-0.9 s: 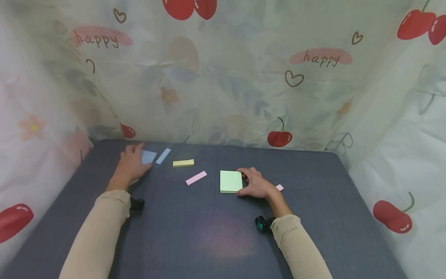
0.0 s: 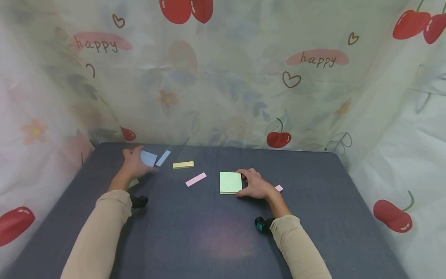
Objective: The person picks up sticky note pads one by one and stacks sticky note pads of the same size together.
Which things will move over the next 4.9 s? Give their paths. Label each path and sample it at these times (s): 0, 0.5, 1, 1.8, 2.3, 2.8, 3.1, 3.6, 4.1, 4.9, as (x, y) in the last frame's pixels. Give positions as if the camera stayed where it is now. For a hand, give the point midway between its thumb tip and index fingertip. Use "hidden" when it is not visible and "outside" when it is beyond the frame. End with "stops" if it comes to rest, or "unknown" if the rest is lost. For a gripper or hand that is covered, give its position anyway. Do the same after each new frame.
blue square sticky note pad: (148, 158) (157, 153) (174, 154) (209, 166) (219, 168) (224, 173) (224, 173) (227, 175) stops
left hand: (152, 156) (156, 152) (176, 154) (211, 166) (221, 168) (226, 172) (226, 172) (228, 174) (226, 175) (222, 176)
right hand: (235, 182) (235, 182) (235, 182) (235, 182) (235, 182) (236, 179) (239, 175) (234, 173) stops

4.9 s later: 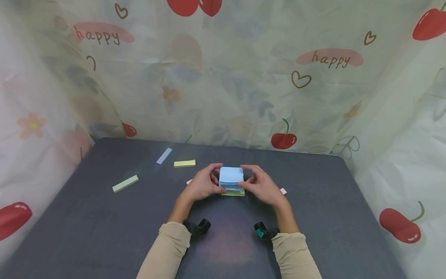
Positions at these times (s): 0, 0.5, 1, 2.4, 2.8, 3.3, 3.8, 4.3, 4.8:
blue square sticky note pad: (231, 177) (231, 181) (231, 181) (232, 183) (230, 183) (228, 183) (222, 189) stops
left hand: (224, 177) (224, 181) (223, 181) (225, 181) (225, 182) (225, 182) (224, 181) (203, 173) (189, 174)
right hand: (239, 174) (238, 178) (240, 182) (240, 182) (240, 182) (239, 183) (240, 181) (228, 173) (209, 171)

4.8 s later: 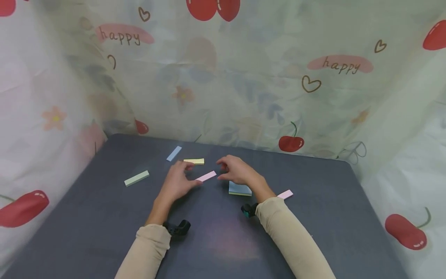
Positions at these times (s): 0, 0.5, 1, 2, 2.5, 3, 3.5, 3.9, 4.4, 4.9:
narrow pink sticky note pad: (206, 177) (205, 177) (203, 177) (200, 172) (202, 168) (206, 171) (209, 170) (209, 169) (203, 169) (192, 169)
left hand: (199, 172) (198, 176) (198, 179) (193, 171) (194, 169) (200, 172) (203, 172) (203, 171) (197, 169) (186, 166)
right hand: (218, 170) (212, 171) (210, 173) (206, 171) (208, 169) (211, 171) (214, 170) (215, 171) (211, 170) (200, 170)

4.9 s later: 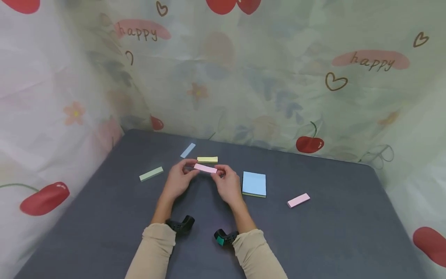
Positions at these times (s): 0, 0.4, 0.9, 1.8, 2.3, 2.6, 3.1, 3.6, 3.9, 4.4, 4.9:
narrow pink sticky note pad: (206, 168) (203, 173) (205, 177) stops
left hand: (199, 165) (198, 170) stops

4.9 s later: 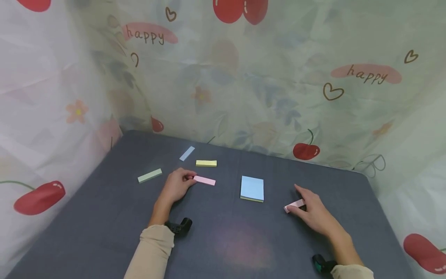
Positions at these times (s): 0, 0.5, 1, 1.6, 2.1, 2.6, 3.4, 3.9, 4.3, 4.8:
narrow pink sticky note pad: (295, 205) (296, 207) (293, 205) (288, 196) (274, 186) (253, 176) (221, 167) (215, 165) (213, 170) (209, 175)
right hand: (289, 194) (295, 203) (293, 207) (289, 198) (275, 189) (255, 179) (224, 169) (217, 168) (215, 173) (212, 176)

